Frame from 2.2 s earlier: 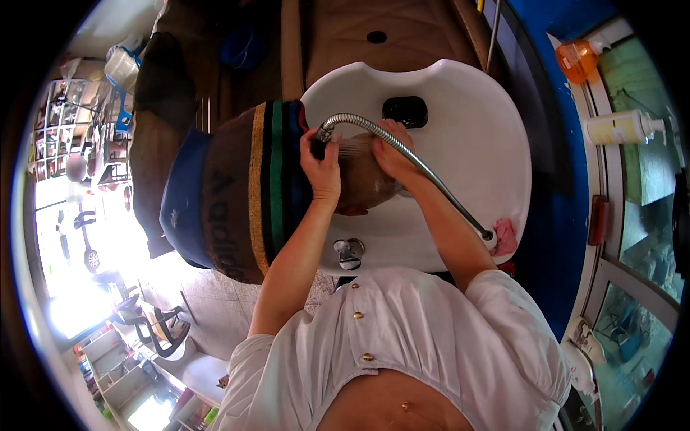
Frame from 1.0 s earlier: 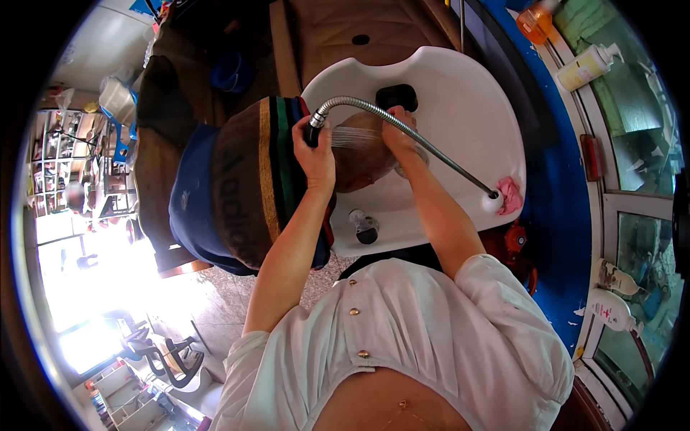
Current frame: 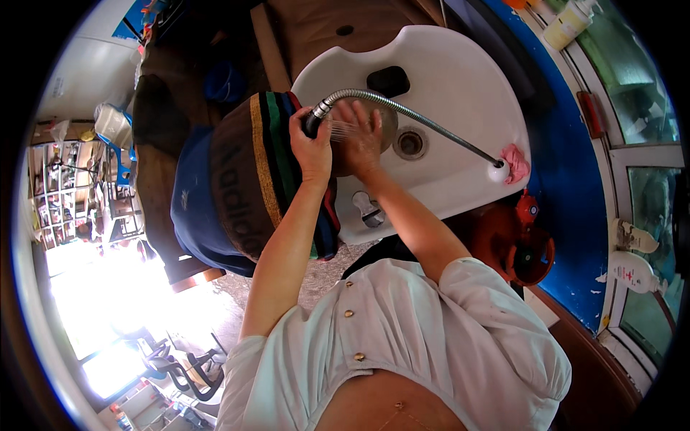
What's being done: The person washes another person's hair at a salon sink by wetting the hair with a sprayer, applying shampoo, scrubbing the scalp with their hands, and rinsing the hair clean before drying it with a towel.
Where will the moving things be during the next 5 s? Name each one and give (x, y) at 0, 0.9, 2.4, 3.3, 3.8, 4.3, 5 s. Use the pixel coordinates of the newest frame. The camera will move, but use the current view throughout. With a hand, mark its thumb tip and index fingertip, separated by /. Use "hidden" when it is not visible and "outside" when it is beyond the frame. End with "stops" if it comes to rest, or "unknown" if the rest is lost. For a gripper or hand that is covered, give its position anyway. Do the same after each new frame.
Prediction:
black sprayer head with metal hose: (313, 121) (318, 118) (335, 88) (340, 91) (335, 94) (329, 97) (329, 102)
left hand: (329, 115)/(312, 111) (335, 114)/(319, 109) (350, 84)/(330, 81) (353, 89)/(336, 83) (351, 93)/(329, 84) (346, 95)/(325, 87) (344, 97)/(326, 91)
right hand: (348, 123)/(351, 105) (394, 122)/(386, 114) (385, 103)/(382, 107) (381, 108)/(375, 115) (362, 105)/(357, 109) (351, 106)/(346, 106) (355, 114)/(351, 118)

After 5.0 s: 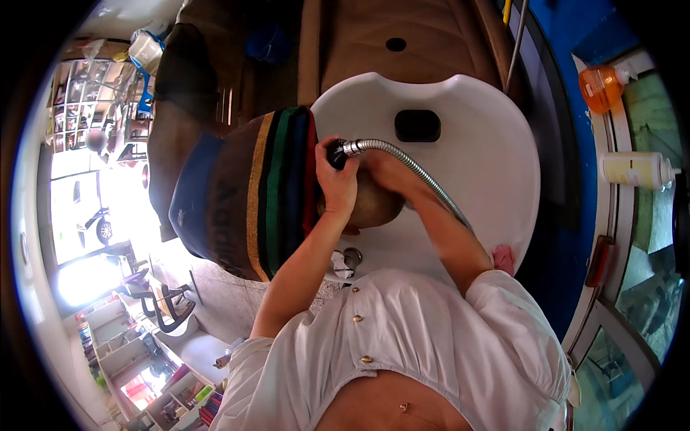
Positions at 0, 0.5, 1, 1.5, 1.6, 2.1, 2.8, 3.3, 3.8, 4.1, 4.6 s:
black sprayer head with metal hose: (339, 152) (337, 155) (323, 153) (304, 160) (302, 163) (303, 169) (309, 165) (323, 166) stops
left hand: (355, 152)/(338, 138) (356, 153)/(340, 140) (339, 155)/(321, 140) (321, 157)/(303, 146) (320, 161)/(302, 149) (320, 167)/(305, 153) (321, 166)/(311, 151) (336, 163)/(330, 150) stops
right hand: (366, 160)/(363, 159) (403, 169)/(391, 166) (391, 150)/(382, 147) (342, 183)/(341, 170) (341, 171)/(345, 164) (345, 188)/(343, 177) (363, 142)/(360, 147) (393, 167)/(391, 151) (399, 168)/(387, 162) (385, 171)/(402, 159) (401, 165)/(400, 157)

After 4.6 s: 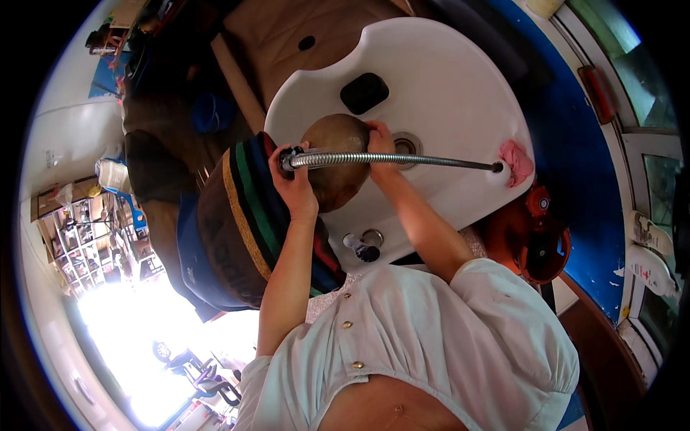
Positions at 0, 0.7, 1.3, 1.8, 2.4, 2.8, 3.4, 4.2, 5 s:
black sprayer head with metal hose: (290, 162) (300, 117) (302, 125) (304, 130) (310, 134) (316, 136) (305, 141) (279, 173) (302, 160)
left hand: (301, 152)/(291, 143) (317, 116)/(302, 105) (315, 124)/(300, 112) (319, 129)/(300, 119) (324, 133)/(305, 122) (332, 136)/(309, 124) (319, 140)/(300, 127) (294, 160)/(276, 157) (322, 154)/(301, 143)
right hand: (366, 131)/(362, 125) (362, 128)/(360, 129) (348, 121)/(348, 127) (332, 129)/(329, 133) (330, 137)/(325, 142) (328, 148)/(323, 150) (332, 148)/(328, 140) (313, 170)/(313, 165) (352, 148)/(351, 127)

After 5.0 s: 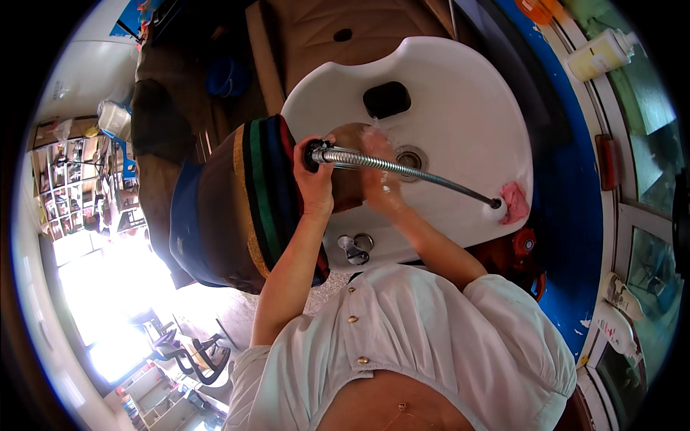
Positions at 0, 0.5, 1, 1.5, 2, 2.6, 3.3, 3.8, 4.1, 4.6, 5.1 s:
black sprayer head with metal hose: (315, 155) (313, 155) (310, 156) (311, 161) (309, 122) (311, 121) (312, 126) (318, 137) (320, 138) (285, 150) (299, 155)
left hand: (336, 154)/(318, 138) (333, 156)/(318, 140) (328, 155)/(314, 140) (329, 159)/(317, 145) (327, 124)/(315, 110) (328, 124)/(314, 109) (329, 126)/(313, 114) (331, 137)/(316, 124) (336, 141)/(319, 123) (305, 146)/(286, 135) (316, 153)/(300, 140)
right hand: (365, 153)/(368, 133) (372, 149)/(363, 142) (349, 163)/(357, 142) (380, 134)/(377, 127) (379, 131)/(376, 127) (348, 124)/(342, 130) (341, 127)/(336, 131) (344, 130)/(335, 136) (361, 137)/(352, 140) (314, 177)/(312, 169) (348, 124)/(341, 132)

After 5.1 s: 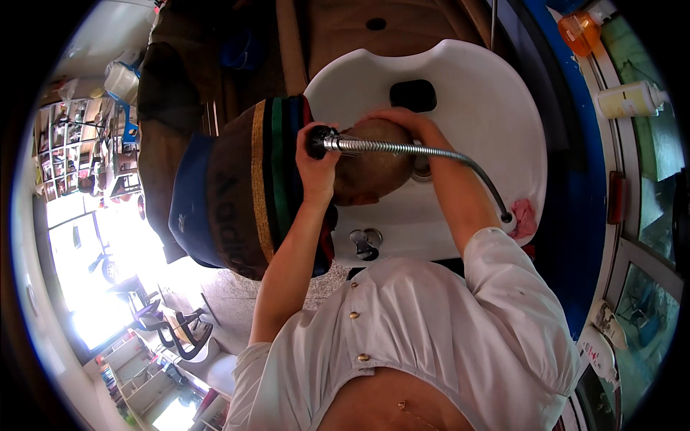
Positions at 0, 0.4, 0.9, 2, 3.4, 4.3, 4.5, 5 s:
black sprayer head with metal hose: (321, 141) (331, 140) (329, 147) (331, 141) (336, 151) (370, 171) (395, 161) (406, 172)
left hand: (340, 142)/(324, 126) (347, 142)/(337, 124) (351, 147)/(336, 130) (352, 142)/(335, 126) (354, 157)/(338, 135) (377, 181)/(369, 155) (384, 168)/(390, 151) (409, 124)/(422, 128)
right hand: (371, 116)/(361, 123) (403, 140)/(401, 131) (370, 113)/(361, 117) (388, 119)/(376, 121) (404, 131)/(389, 133) (405, 193)/(403, 171) (435, 174)/(423, 161) (467, 161)/(442, 157)

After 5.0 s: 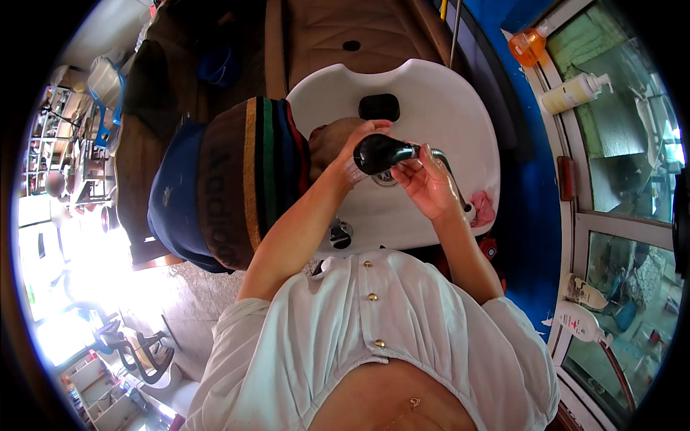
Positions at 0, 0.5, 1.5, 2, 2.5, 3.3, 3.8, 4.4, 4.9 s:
black sprayer head with metal hose: (381, 153) (357, 117) (333, 106) (330, 149) (338, 153) (326, 142) (300, 129) (291, 127) (300, 139)
left hand: (381, 120)/(392, 125) (361, 132)/(358, 114) (338, 113)/(335, 90) (342, 153)/(330, 130) (348, 164)/(339, 139) (343, 147)/(330, 128) (316, 131)/(302, 118) (308, 124)/(293, 115) (316, 142)/(301, 124)
right hand: (431, 142)/(410, 141) (377, 137)/(368, 133) (328, 165)/(316, 148) (352, 123)/(342, 126) (374, 159)/(347, 158) (360, 163)/(369, 141) (370, 125)/(357, 126) (310, 162)/(305, 149) (365, 130)/(353, 136)

